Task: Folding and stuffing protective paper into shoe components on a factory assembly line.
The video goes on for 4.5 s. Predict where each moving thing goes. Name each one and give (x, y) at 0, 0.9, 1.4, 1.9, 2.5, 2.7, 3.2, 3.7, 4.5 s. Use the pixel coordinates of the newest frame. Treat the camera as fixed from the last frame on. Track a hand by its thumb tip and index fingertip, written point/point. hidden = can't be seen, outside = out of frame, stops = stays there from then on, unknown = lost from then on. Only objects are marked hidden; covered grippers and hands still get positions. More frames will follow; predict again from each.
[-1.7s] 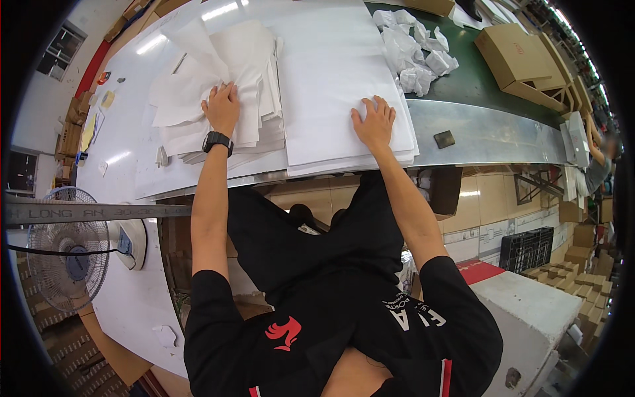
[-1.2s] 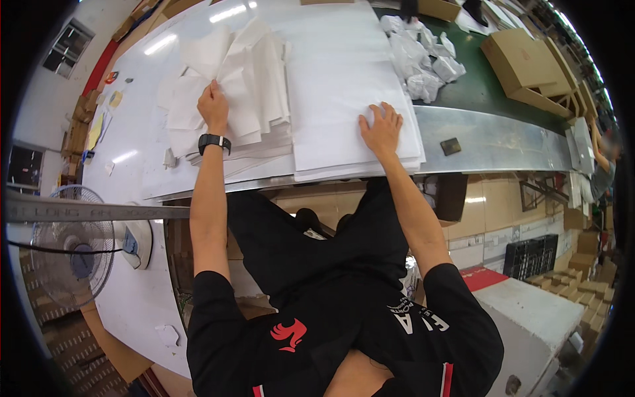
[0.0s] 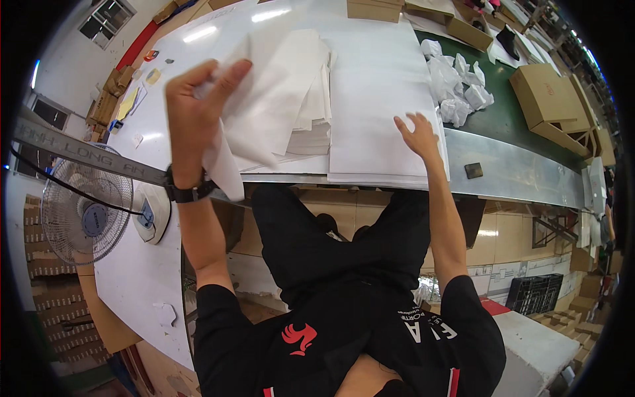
white stuffing paper: (248, 109) (409, 130) (398, 138) (405, 134) (369, 162) (369, 167) (374, 153) (378, 148) (378, 158)
left hand: (238, 68)/(234, 86) (384, 175)/(378, 157) (371, 178)/(375, 170) (353, 181)/(375, 163) (356, 191)/(362, 183) (354, 193)/(356, 188) (362, 155)/(358, 154) (369, 136)/(365, 133) (374, 168)/(375, 150)
right hand: (393, 129)/(404, 118) (415, 122)/(437, 121) (396, 145)/(415, 127) (420, 135)/(425, 132) (385, 180)/(394, 155) (384, 184)/(383, 164) (381, 154)/(380, 141) (376, 165)/(385, 141) (384, 168)/(387, 152)

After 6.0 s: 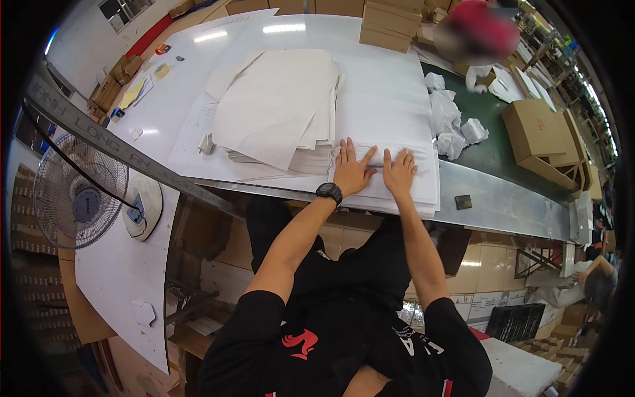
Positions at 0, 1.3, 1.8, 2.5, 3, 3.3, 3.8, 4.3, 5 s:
white stuffing paper: (377, 159) (361, 190) (360, 198) (416, 156) hidden hidden hidden hidden hidden
white stuffing paper: (273, 107) (273, 107) (273, 107) (273, 107) (273, 107) (271, 98) (252, 99) (287, 87) (405, 175)
left hand: (372, 171)/(369, 145) (332, 154)/(341, 177) (332, 147)/(376, 153) (352, 155)/(351, 151) (279, 110)/(270, 102) (260, 92)/(259, 92) (291, 111)/(282, 103) (272, 84)/(269, 88) (363, 160)/(363, 147)
right hand: (382, 154)/(402, 148) (394, 166)/(385, 174) (387, 163)/(372, 141) (412, 163)/(425, 148) (392, 163)/(403, 151) (397, 165)/(406, 156) (396, 165)/(406, 157) (397, 164)/(406, 155) (411, 141)/(421, 128)

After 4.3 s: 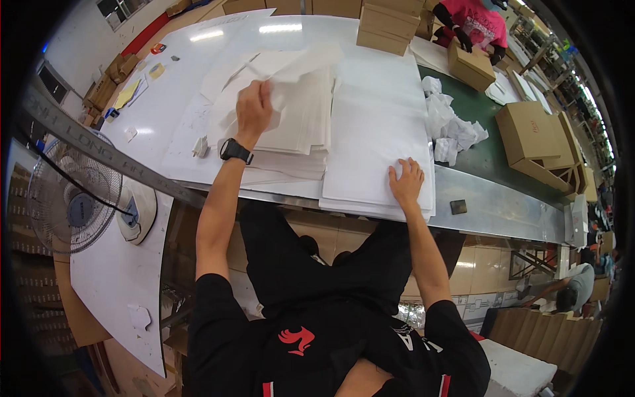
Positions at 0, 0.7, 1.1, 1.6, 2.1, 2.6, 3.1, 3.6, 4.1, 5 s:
white stuffing paper: (283, 89) (405, 186) (398, 164) (409, 161) (403, 171) (369, 183) (384, 174) (377, 168) (379, 174) (379, 161)
left hand: (268, 86)/(265, 90) (360, 165)/(360, 152) (375, 201)/(371, 184) (365, 204)/(369, 192) (365, 207)/(370, 195) (356, 207)/(359, 199) (372, 161)/(360, 164) (364, 178)/(371, 159) (369, 169)/(365, 162) (368, 165)/(367, 156)
right hand: (393, 168)/(403, 159) (409, 146)/(419, 133) (407, 170)/(417, 161) (417, 175)/(425, 167) (415, 188)/(426, 183) (383, 207)/(381, 200) (376, 188)/(379, 170) (379, 181)/(380, 161) (383, 179)/(385, 164) (376, 163)/(382, 157)

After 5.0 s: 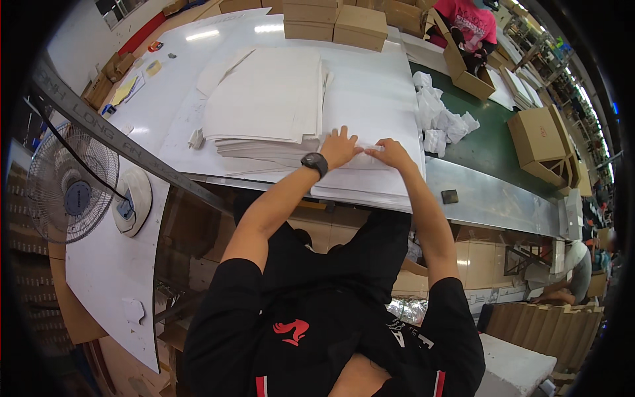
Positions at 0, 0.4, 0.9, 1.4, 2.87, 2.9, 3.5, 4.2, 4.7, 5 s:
white stuffing paper: (367, 150) (360, 161) (362, 160) (361, 173) (357, 184) (357, 185) hidden hidden hidden hidden
white stuffing paper: (266, 95) (266, 95) (266, 95) (266, 95) (266, 95) (266, 95) (266, 95) (244, 59) (250, 86) (319, 125)
left hand: (358, 157)/(357, 149) (355, 169)/(357, 145) (363, 170)/(345, 135) (364, 177)/(346, 140) (334, 151)/(362, 169) (335, 150)/(363, 165) (274, 102)/(268, 94) (259, 79)/(253, 68) (269, 101)/(267, 100) (293, 107)/(299, 103)
right hand: (366, 156)/(373, 150) (361, 157)/(382, 145) (376, 154)/(375, 149) (387, 177)/(379, 156) (359, 196)/(368, 176) (359, 195)/(370, 174) (380, 149)/(398, 137) unknown

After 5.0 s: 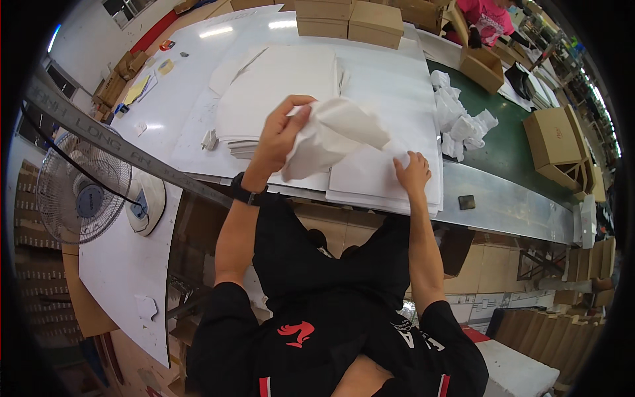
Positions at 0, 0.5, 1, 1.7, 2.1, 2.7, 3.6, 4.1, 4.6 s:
white stuffing paper: (332, 134) (370, 160) (425, 155) (393, 181) (405, 164) (403, 158) (386, 154) (384, 142) (387, 143)
left hand: (306, 111)/(312, 106) (349, 147)/(344, 135) (377, 201)/(380, 181) (352, 202)/(356, 193) (366, 177)/(360, 176) (372, 174)/(377, 159) (374, 169)/(375, 149) (376, 150)/(378, 139) (376, 165)/(372, 137)
right hand: (397, 159)/(410, 150) (359, 177)/(370, 150) (411, 154)/(420, 153) (382, 184)/(387, 174) (383, 197)/(380, 182) (378, 180)/(380, 160) (382, 169)/(388, 156) (384, 150)/(390, 139) (388, 145)/(388, 145)

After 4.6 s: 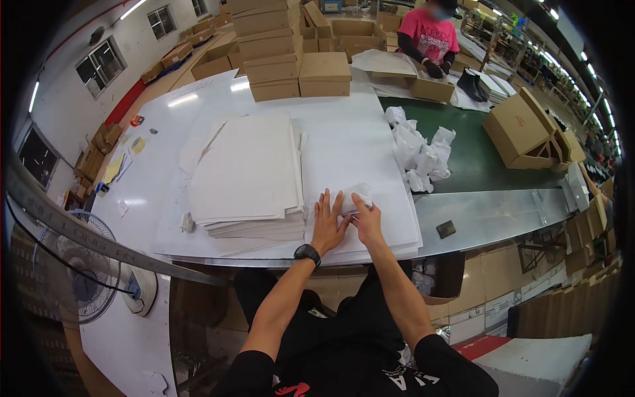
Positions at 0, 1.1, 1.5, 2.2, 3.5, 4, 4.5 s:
white stuffing paper: (354, 199) (356, 280) (363, 282) (433, 161) hidden hidden hidden
white stuffing paper: (243, 169) (243, 169) (243, 169) (243, 169) (253, 161) (230, 157) (261, 149)
left hand: (351, 218)/(342, 193) (321, 244)/(346, 266) (349, 238)/(384, 242) outside (231, 164)/(232, 160) (246, 175)/(243, 165) (250, 158)/(247, 164)
right hand: (358, 197)/(359, 195) (383, 261)/(375, 257) (375, 264)/(381, 232) (419, 163)/(441, 155) (373, 219)/(382, 210) stops

